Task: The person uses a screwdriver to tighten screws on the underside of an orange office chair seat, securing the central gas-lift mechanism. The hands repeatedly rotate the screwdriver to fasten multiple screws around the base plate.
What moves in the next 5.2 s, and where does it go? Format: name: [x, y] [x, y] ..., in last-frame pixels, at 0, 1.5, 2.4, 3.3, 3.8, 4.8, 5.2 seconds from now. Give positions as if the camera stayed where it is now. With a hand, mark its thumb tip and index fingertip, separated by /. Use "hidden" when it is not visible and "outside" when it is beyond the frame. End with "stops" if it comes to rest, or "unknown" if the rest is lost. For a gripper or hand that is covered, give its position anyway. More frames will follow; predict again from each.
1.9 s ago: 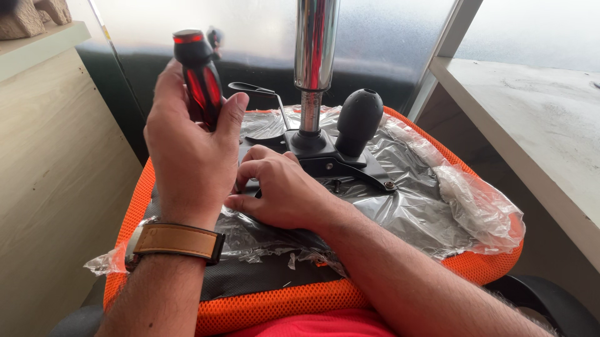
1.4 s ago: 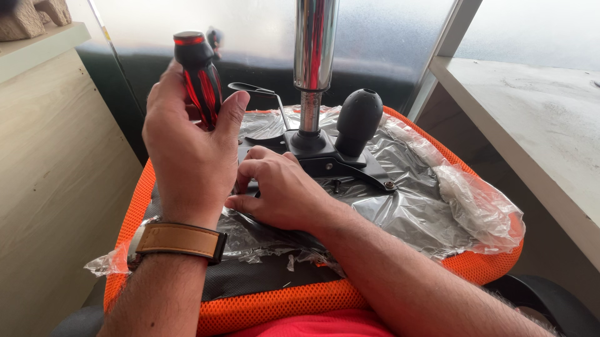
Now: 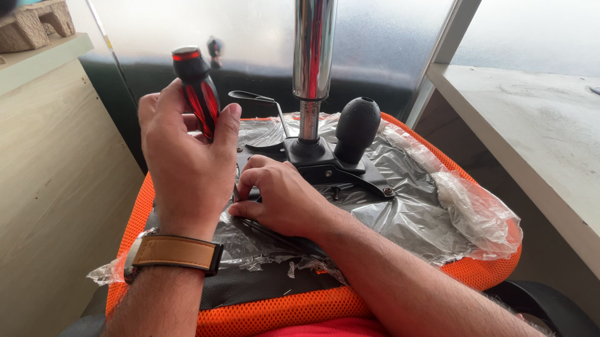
red and black screwdriver: [205, 112] [191, 110] [205, 105] [180, 115] [182, 111] [192, 111] [195, 106]
left hand: [235, 109]/[201, 82] [219, 106]/[153, 65] [233, 105]/[181, 71] [215, 111]/[146, 70] [219, 99]/[161, 64] [219, 105]/[181, 87] [195, 101]/[156, 62]
right hand: [233, 214]/[246, 202] [230, 212]/[243, 201] [230, 187]/[217, 158] [231, 209]/[231, 195] [228, 200]/[216, 184] [229, 202]/[235, 191] [227, 207]/[237, 192]

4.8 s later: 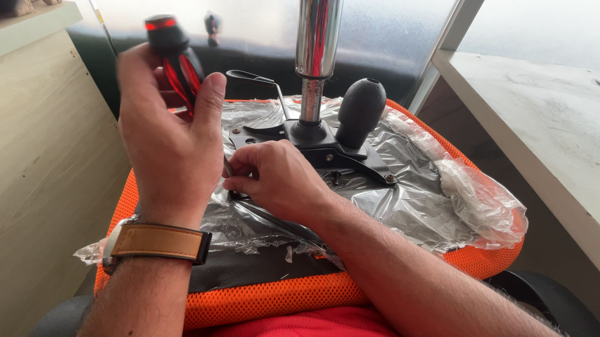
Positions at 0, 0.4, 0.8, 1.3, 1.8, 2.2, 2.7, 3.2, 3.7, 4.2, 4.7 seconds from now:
red and black screwdriver: [189, 86] [192, 81] [185, 88] [192, 83] [197, 85] [196, 80] [191, 83] [185, 81] [185, 82] [174, 86] [207, 82]
left hand: [218, 79]/[178, 59] [192, 74]/[150, 30] [221, 74]/[167, 41] [217, 77]/[173, 34] [232, 77]/[176, 41] [218, 72]/[159, 19] [196, 83]/[130, 15] [184, 82]/[131, 20] [189, 75]/[135, 17] [199, 81]/[117, 24] [238, 79]/[180, 36]
right hand: [227, 185]/[234, 175] [225, 190]/[236, 176] [229, 182]/[230, 171] [225, 185]/[235, 174] [231, 193]/[233, 182] [230, 195]/[234, 183] [231, 194]/[235, 181] [229, 180]/[217, 163] [226, 185]/[232, 169] [228, 187]/[229, 172] [230, 193]/[235, 176]

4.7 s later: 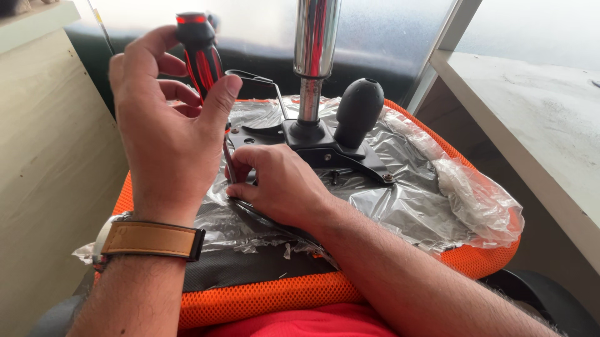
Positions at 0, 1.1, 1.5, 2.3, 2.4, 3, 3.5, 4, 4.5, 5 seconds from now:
red and black screwdriver: [208, 82] [178, 95] [173, 94] [187, 88] [190, 86] [204, 93] [213, 88] [138, 114] outside [1, 152]
small metal screw: hidden hidden hidden [278, 188] [278, 187] hidden hidden [167, 229] [140, 233] [118, 243]
left hand: [239, 80]/[182, 37] [176, 68]/[170, 47] [174, 70]/[160, 50] [197, 67]/[178, 49] [203, 67]/[181, 49] [219, 80]/[199, 57] [231, 84]/[203, 57] [135, 91]/[126, 60] outside outside
right hand: [229, 193]/[234, 176] [213, 211]/[220, 194] [223, 210]/[226, 186] [260, 198]/[262, 187] [265, 198]/[265, 187] [274, 187]/[265, 184] [256, 200]/[249, 195] [176, 219]/[163, 216] [132, 247]/[122, 238] [119, 258]/[111, 239]

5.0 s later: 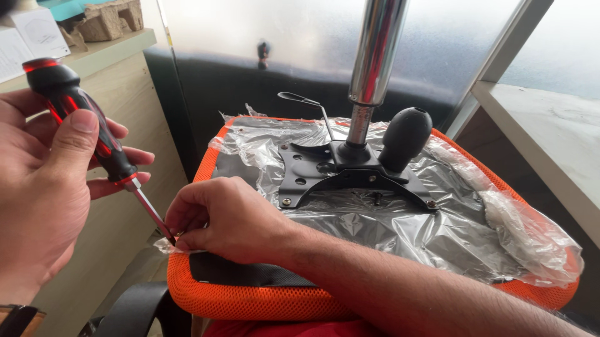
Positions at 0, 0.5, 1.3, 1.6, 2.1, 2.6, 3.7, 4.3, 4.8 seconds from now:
red and black screwdriver: [106, 150] [87, 157] [66, 181] [62, 184] [76, 179] [69, 180] [50, 167] [59, 171] [65, 174]
small metal screw: [179, 234] [173, 229] hidden hidden [199, 224] hidden hidden [183, 256] [185, 263]
left hand: [86, 109]/[74, 99] [60, 118]/[45, 101] [38, 145]/[9, 120] [32, 144]/[11, 126] [43, 146]/[27, 126] [32, 144]/[53, 134] outside/[26, 127] [3, 131]/[36, 126] [13, 132]/[36, 125]
right hand: [179, 247]/[173, 230] [173, 238]/[169, 222] [193, 238]/[186, 225] [212, 221]/[208, 208] [195, 234]/[180, 221] [195, 270]/[175, 258] [173, 259]/[168, 243] [187, 254]/[174, 237] [186, 257]/[174, 237]

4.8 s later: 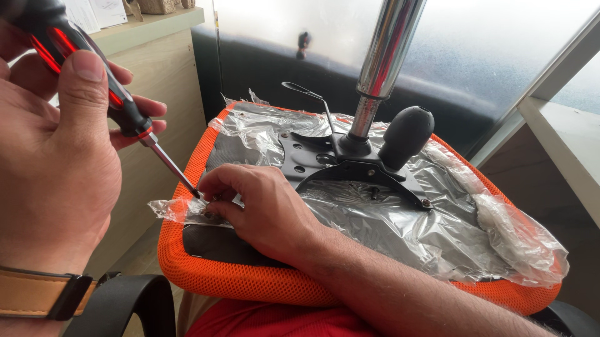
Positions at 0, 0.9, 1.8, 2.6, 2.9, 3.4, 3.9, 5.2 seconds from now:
red and black screwdriver: [122, 106] [140, 118] [106, 100] [148, 103] [158, 100] [173, 90] [180, 89] [178, 94]
small metal screw: [208, 213] [197, 206] [201, 203] [203, 203] [203, 202] [203, 205] [205, 204] [196, 209]
left hand: [88, 57]/[102, 59] [126, 76]/[91, 48] [67, 50]/[86, 52] [131, 49]/[102, 35] [151, 53]/[116, 29] [176, 60]/[170, 30] [203, 65]/[186, 26] [184, 93]/[168, 31]
right hand: [210, 208]/[202, 188] [204, 212]/[197, 190] [204, 210]/[200, 194] [203, 215]/[206, 200] [202, 213]/[205, 198] [201, 215]/[207, 202] [199, 215]/[207, 201] [202, 216]/[197, 200]

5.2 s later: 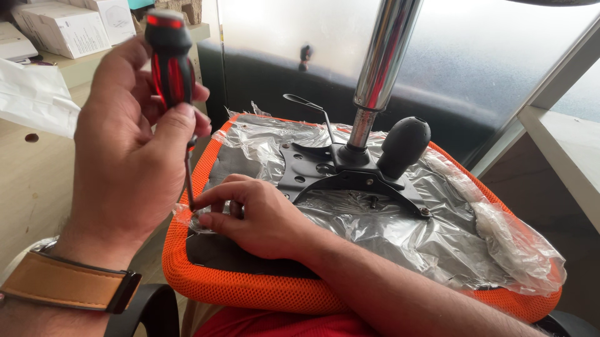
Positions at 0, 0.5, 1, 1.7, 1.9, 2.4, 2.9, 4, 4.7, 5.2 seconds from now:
red and black screwdriver: [178, 108] [172, 117] [177, 123] [163, 121] [156, 102] [156, 100] [166, 102] [179, 108] [177, 103] [186, 105]
left hand: [183, 107]/[169, 49] [195, 105]/[172, 60] [200, 106]/[176, 67] [193, 106]/[170, 88] [180, 84]/[147, 33] [177, 77]/[143, 27] [188, 80]/[160, 25] [202, 89]/[190, 50] [176, 93]/[163, 47] [197, 93]/[157, 35]
right hand: [201, 223]/[196, 208] [198, 226]/[188, 214] [214, 209]/[218, 195] [206, 225]/[201, 209] [205, 224]/[201, 206] [203, 221]/[203, 202] [202, 220]/[205, 199] [197, 224]/[205, 206] [194, 223]/[208, 206] [193, 227]/[207, 215]

